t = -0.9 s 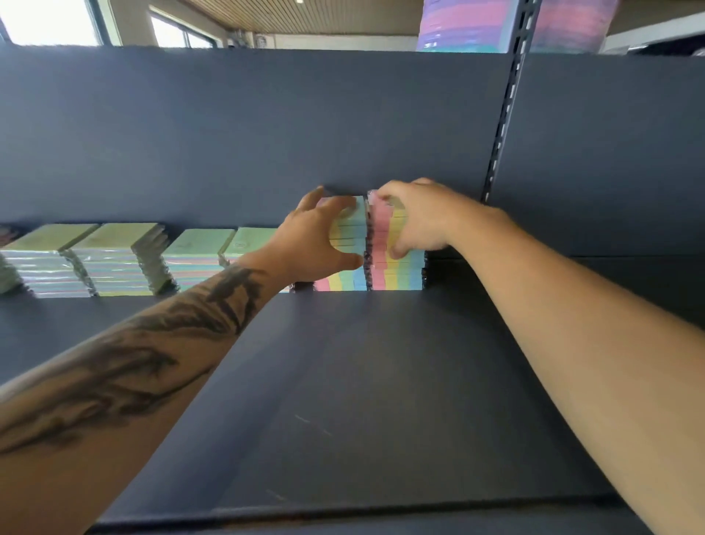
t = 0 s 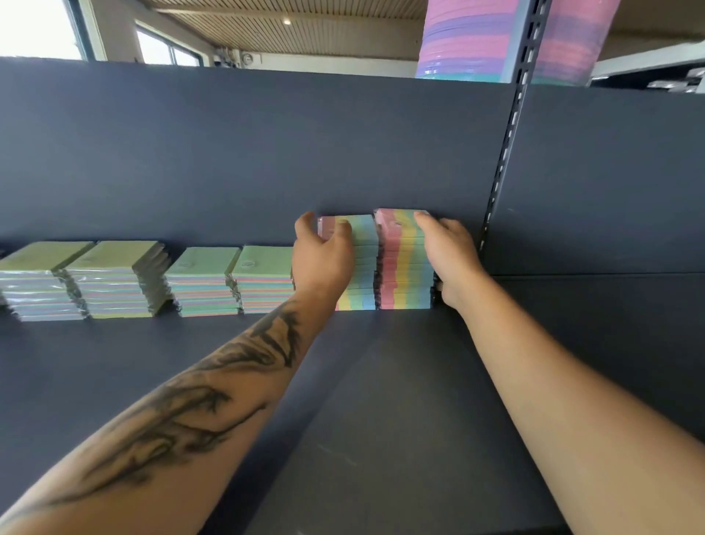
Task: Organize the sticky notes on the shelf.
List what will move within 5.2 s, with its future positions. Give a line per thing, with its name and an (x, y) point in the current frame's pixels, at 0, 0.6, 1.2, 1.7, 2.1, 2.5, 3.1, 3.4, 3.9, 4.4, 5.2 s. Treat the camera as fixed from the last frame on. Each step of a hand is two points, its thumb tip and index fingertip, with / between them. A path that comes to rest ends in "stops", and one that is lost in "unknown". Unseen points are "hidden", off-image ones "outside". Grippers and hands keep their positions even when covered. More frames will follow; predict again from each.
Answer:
left hand: (341, 223)/(319, 214) (339, 234)/(341, 255) (331, 229)/(347, 252) (341, 228)/(318, 216) (339, 229)/(323, 217) (339, 230)/(345, 251) (340, 233)/(348, 249) (342, 232)/(345, 254) (343, 230)/(343, 248) (348, 217)/(333, 231) (233, 281)/(241, 257)
right hand: (417, 213)/(419, 225) (410, 215)/(406, 232) (427, 216)/(410, 228) (418, 226)/(428, 212) (417, 225)/(416, 223) (426, 216)/(411, 229) (431, 212)/(410, 224) (404, 289)/(413, 250) (390, 292)/(416, 249) (403, 273)/(455, 219) (280, 281)/(288, 259)

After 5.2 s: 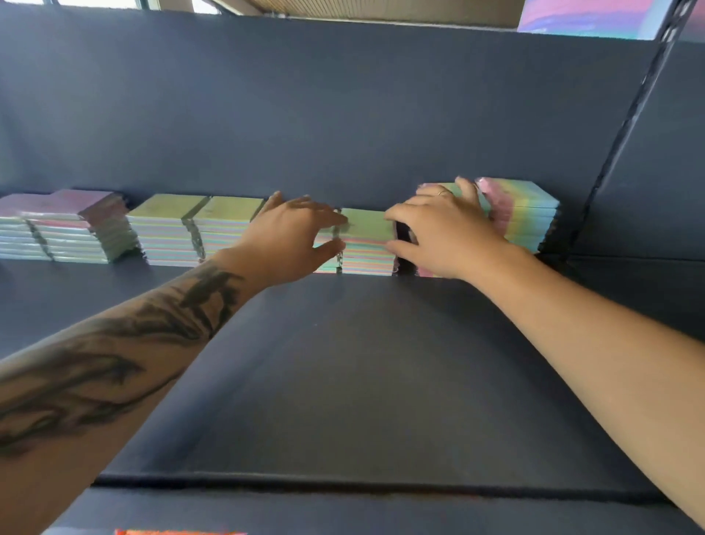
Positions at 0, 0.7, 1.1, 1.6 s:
left hand: (341, 238)/(344, 217) (353, 237)/(347, 226) (353, 244)/(348, 219) (305, 243)/(308, 213)
right hand: (386, 242)/(390, 222) (383, 236)/(389, 222) (386, 241)/(389, 222) (324, 240)/(334, 226)

